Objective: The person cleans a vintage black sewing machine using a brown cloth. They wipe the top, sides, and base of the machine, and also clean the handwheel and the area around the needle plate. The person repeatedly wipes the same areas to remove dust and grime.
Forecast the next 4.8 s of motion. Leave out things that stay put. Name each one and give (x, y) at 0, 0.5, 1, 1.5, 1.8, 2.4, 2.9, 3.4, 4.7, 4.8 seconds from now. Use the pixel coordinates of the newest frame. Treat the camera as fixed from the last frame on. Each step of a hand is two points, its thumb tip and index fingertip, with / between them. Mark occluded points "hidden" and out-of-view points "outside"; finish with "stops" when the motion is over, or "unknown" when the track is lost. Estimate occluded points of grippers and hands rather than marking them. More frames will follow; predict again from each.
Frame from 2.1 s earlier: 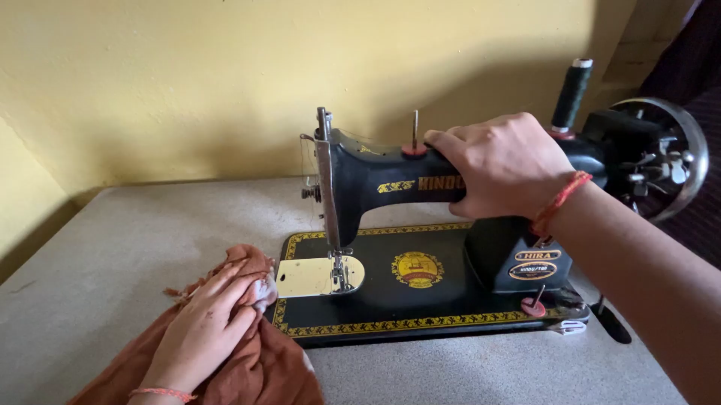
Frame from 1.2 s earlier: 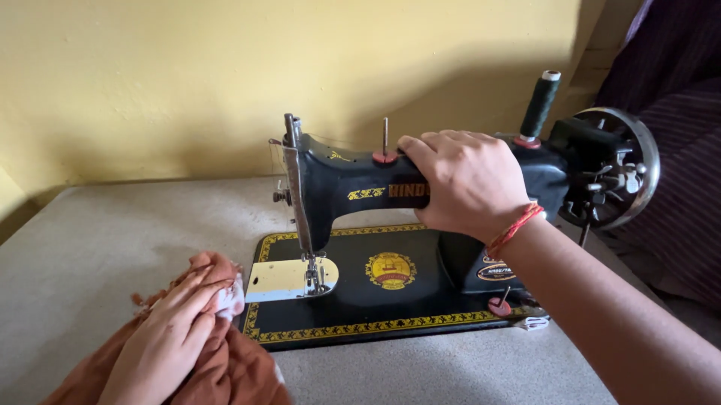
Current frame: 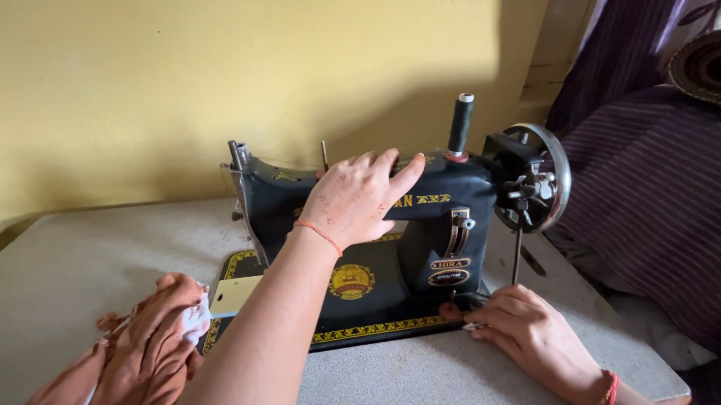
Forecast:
left hand: (390, 221)/(417, 156) (392, 223)/(416, 156) (379, 210)/(408, 153) (379, 206)/(408, 153) (379, 207)/(408, 152) (386, 210)/(409, 153) (389, 213)/(416, 154) (374, 202)/(410, 154) (382, 209)/(409, 157) (382, 206)/(412, 156)
right hand: (476, 338)/(468, 314) (478, 340)/(472, 318) (482, 338)/(474, 320) (487, 335)/(477, 316) (489, 337)/(476, 316) (475, 344)/(475, 317) (478, 343)/(474, 323) stops

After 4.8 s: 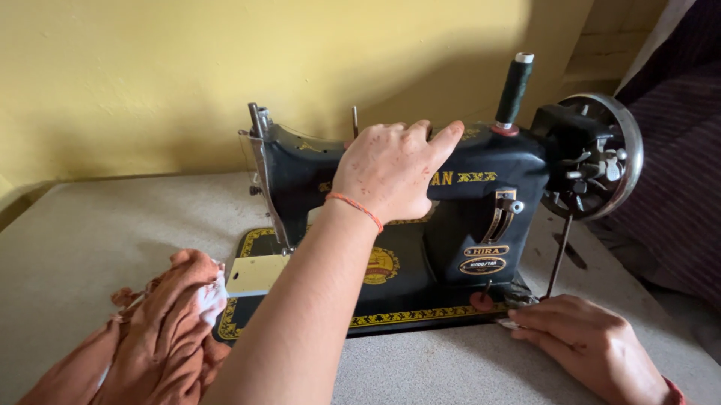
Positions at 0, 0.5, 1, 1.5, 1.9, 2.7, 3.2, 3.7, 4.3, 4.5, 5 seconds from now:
left hand: (416, 180)/(455, 123) (411, 176)/(452, 124) (413, 179)/(452, 125) (416, 175)/(454, 121) (426, 217)/(439, 121) (403, 170)/(403, 150) (406, 162)/(406, 151) (409, 214)/(403, 139) (421, 178)/(452, 127) (415, 176)/(446, 129) (414, 173)/(441, 133)
right hand: (520, 339)/(515, 312) (522, 341)/(514, 323) (511, 335)/(506, 312) (508, 333)/(509, 306) (498, 224)/(532, 167) (427, 212)/(427, 141) (422, 213)/(425, 140) (484, 248)/(489, 208) (509, 333)/(505, 306) (510, 332)/(506, 307) (528, 344)/(519, 318)

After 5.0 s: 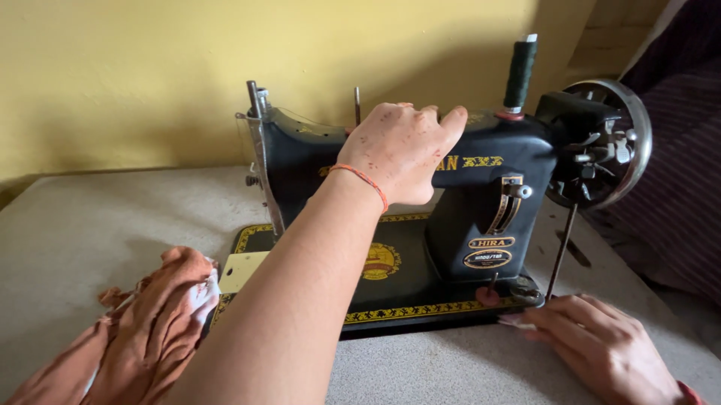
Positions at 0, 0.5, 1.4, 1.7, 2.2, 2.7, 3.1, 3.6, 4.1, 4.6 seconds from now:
folded pink and white paper: (518, 323) (592, 305) hidden hidden hidden (567, 327) (575, 347) (544, 297) (561, 282) (559, 276)
left hand: (419, 161)/(448, 119) (419, 162)/(449, 118) (423, 172)/(460, 114) (425, 169)/(460, 113) (427, 164)/(459, 110) (423, 167)/(457, 110) (420, 169)/(455, 112) (419, 166)/(454, 111) (421, 165)/(452, 112) (421, 188)/(454, 120)
right hand: (535, 339)/(525, 313) (617, 310)/(614, 303) (523, 214)/(531, 185) (518, 212)/(530, 186) (576, 292)/(583, 269) (598, 343)/(607, 342) (603, 366)/(609, 357) (560, 313)/(543, 280) (566, 295)/(558, 273) (570, 300)/(573, 273)

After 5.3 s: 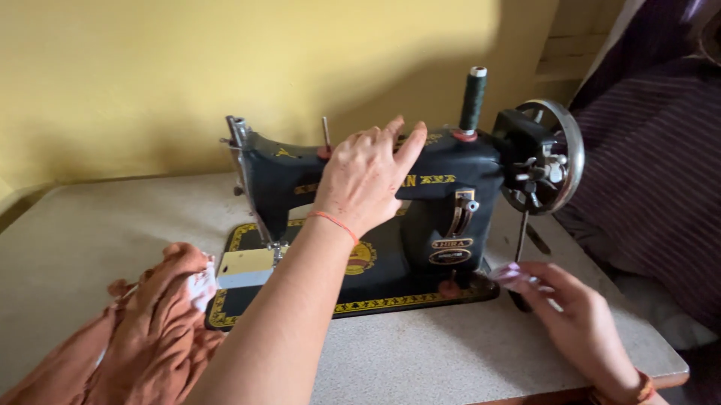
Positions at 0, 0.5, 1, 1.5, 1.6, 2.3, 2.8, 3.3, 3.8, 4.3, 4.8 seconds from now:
folded pink and white paper: (510, 275) (492, 298) (481, 307) (478, 316) (476, 312) (468, 307) (472, 305) stops
left hand: (396, 189)/(417, 126) (397, 193)/(409, 134) (386, 172)/(398, 144) (382, 177)/(394, 150) (383, 176)/(393, 150) (381, 180)/(391, 152) (383, 179)/(393, 152) (387, 183)/(402, 140) (391, 189)/(404, 138) (392, 177)/(406, 144) (392, 178)/(408, 143)
right hand: (522, 293)/(514, 266) (506, 307)/(494, 287) (508, 321)/(485, 302) (501, 325)/(476, 308) (499, 326)/(475, 308) (503, 325)/(477, 300) (494, 325)/(484, 300) (495, 318)/(485, 298) (493, 318)/(483, 295) (496, 311)/(487, 300) (485, 303)/(483, 293)

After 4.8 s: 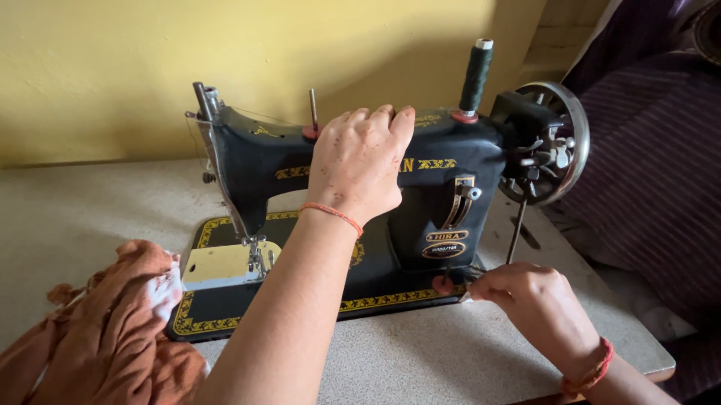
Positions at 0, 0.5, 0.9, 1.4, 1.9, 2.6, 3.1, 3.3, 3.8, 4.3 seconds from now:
folded pink and white paper: (466, 295) (470, 298) (474, 297) (469, 297) (459, 300) (468, 299) (466, 303) (467, 301) (471, 296) (527, 276)
left hand: (381, 158)/(399, 119) (403, 198)/(398, 101) (388, 187)/(393, 115) (385, 182)/(395, 112) (370, 162)/(388, 116) (369, 158)/(389, 116) (368, 159)/(388, 112) (369, 158)/(387, 114) (369, 157)/(385, 116) (370, 158)/(391, 111)
right hand: (477, 295)/(474, 284) (481, 282)/(478, 261) (466, 308)/(466, 284) (462, 305)/(468, 286) (475, 318)/(480, 299) (478, 308)/(470, 287) (492, 311)/(480, 293) (492, 311)/(483, 291) (506, 309)/(490, 305) (571, 282)/(558, 276)

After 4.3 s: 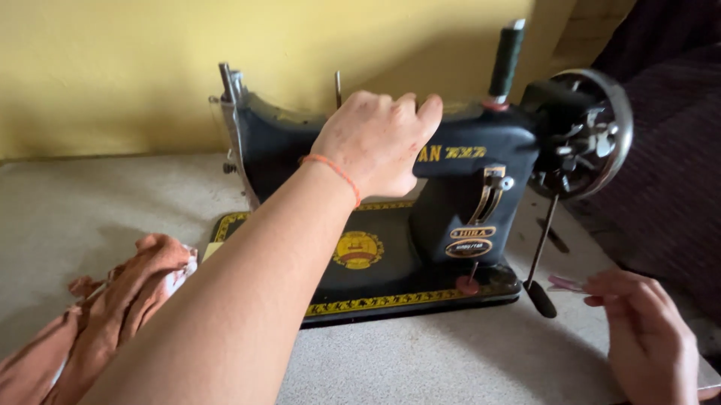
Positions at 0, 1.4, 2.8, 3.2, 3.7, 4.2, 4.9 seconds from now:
brown cloth: (116, 312) (116, 312) (106, 374) (169, 380) (426, 358) (577, 349) (524, 347)
folded pink and white paper: (570, 285) (422, 333) outside outside hidden hidden hidden
left hand: (401, 153)/(426, 103) (371, 322)/(359, 288) (73, 299)/(49, 268) (155, 269)/(133, 240) (130, 283)/(118, 268) (191, 253)/(186, 224) (357, 140)/(370, 109)
right hand: (617, 293)/(602, 286) (453, 361)/(458, 355) (126, 385)/(135, 328) (217, 373)/(198, 354) (453, 328)/(439, 312) (600, 327)/(576, 312) (420, 391)/(409, 329)

